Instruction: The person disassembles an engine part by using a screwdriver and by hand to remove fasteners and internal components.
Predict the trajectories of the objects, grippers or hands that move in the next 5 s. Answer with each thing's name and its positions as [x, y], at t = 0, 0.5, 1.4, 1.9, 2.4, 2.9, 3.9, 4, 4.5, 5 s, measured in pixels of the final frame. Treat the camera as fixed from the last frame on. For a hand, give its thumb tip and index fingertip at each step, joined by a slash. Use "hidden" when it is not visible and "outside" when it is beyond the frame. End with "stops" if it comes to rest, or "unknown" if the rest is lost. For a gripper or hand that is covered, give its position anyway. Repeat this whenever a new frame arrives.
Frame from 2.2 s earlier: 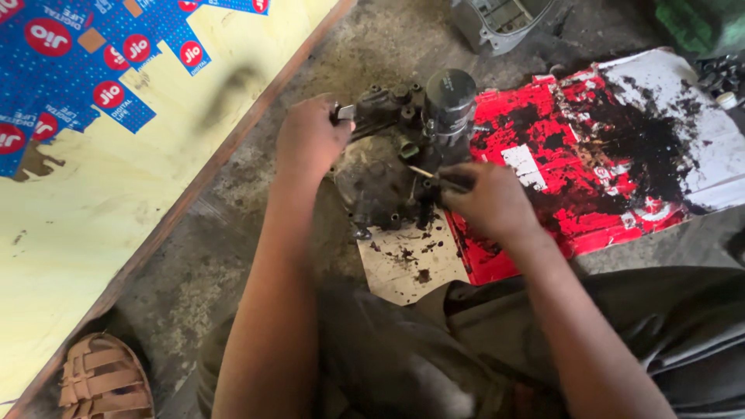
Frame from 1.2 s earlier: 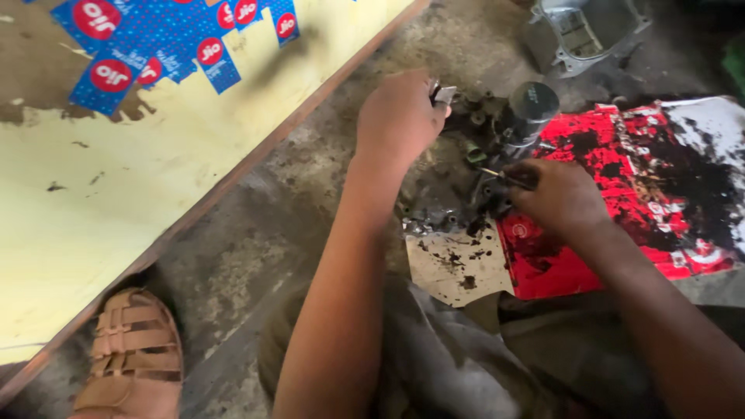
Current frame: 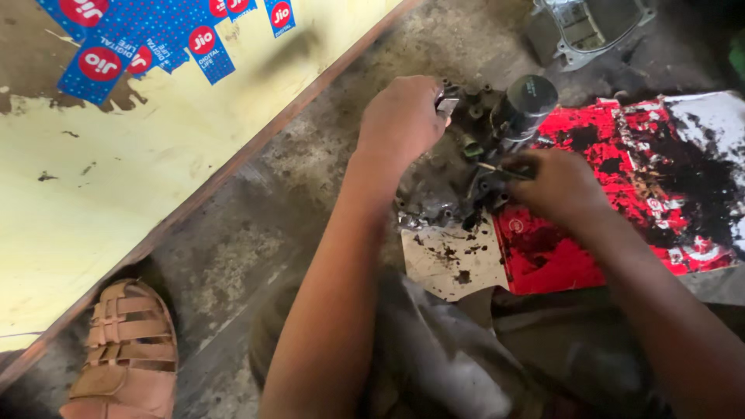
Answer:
dark-handled screwdriver: [513, 173] [512, 171] [512, 174] [495, 186] [499, 181] [505, 178] [503, 173] [509, 174] [507, 186] [504, 186]
silver utility knife: [445, 105] [444, 114] [449, 115] [457, 115] [452, 115] [452, 124] [453, 137] [452, 136] [454, 133] [458, 133]
left hand: [444, 118]/[434, 106] [444, 128]/[435, 112] [446, 124]/[442, 109] [450, 126]/[447, 110] [449, 128]/[445, 114] [452, 136]/[448, 118] [452, 147]/[446, 136] [449, 147]/[446, 134] [453, 144]/[450, 131] [456, 141]/[452, 131]
right hand: [506, 188]/[504, 162] [512, 185]/[507, 164] [509, 185]/[507, 170] [498, 201]/[501, 176] [503, 192]/[501, 179] [502, 189]/[506, 179] [504, 181]/[499, 169] [509, 181]/[508, 168] [504, 195]/[515, 184] [506, 201]/[510, 180]

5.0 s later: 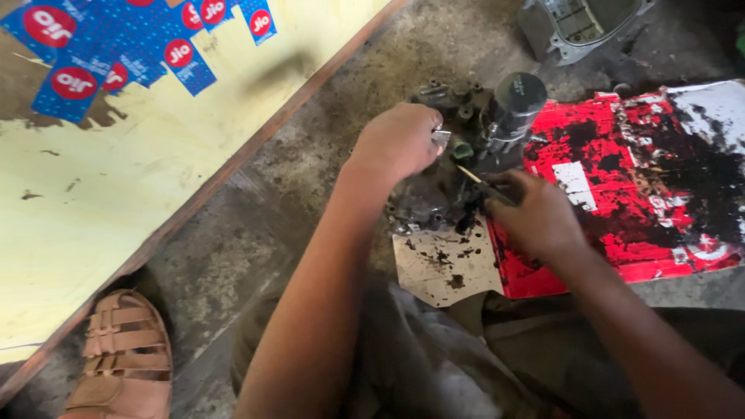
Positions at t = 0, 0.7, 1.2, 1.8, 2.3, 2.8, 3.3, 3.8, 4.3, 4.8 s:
dark-handled screwdriver: [489, 190] [488, 188] [483, 182] [484, 181] [492, 179] [492, 180] [489, 188] [504, 183] [494, 182] [511, 178]
silver utility knife: [439, 137] [441, 136] [440, 154] [453, 175] [455, 171] [451, 170] [441, 182] [434, 182] [435, 177] [422, 183]
left hand: [436, 145]/[434, 135] [437, 144]/[434, 135] [429, 162]/[425, 163] [436, 181]/[437, 175] [434, 178]/[435, 174] [435, 175]/[435, 170] [433, 176]/[435, 172] [433, 176]/[431, 172] [426, 180]/[426, 175] [423, 173]/[421, 166]
right hand: [491, 205]/[496, 183] [487, 201]/[496, 181] [481, 193]/[491, 181] [478, 190]/[488, 161] [492, 199]/[493, 168] [489, 199]/[493, 167] [485, 196]/[491, 174] [497, 193]/[502, 178] [488, 187]/[492, 175] [504, 192]/[517, 164]

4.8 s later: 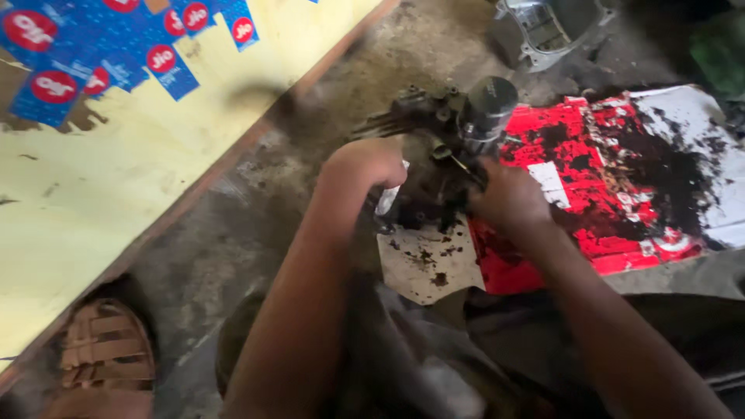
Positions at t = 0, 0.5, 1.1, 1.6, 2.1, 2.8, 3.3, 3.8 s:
dark-handled screwdriver: [476, 178] [460, 180] [454, 179] [452, 174] [473, 98] [458, 86] [438, 96] [435, 95]
silver utility knife: [393, 186] [395, 190] [393, 192] [385, 197] [387, 205] [409, 201] [409, 200] [403, 203]
right hand: [470, 191]/[481, 164] [458, 187]/[464, 172] [448, 183]/[477, 169] [456, 185]/[462, 178] [483, 103]/[492, 81] [450, 105]/[453, 85] [437, 109]/[432, 93] [431, 104]/[435, 90]

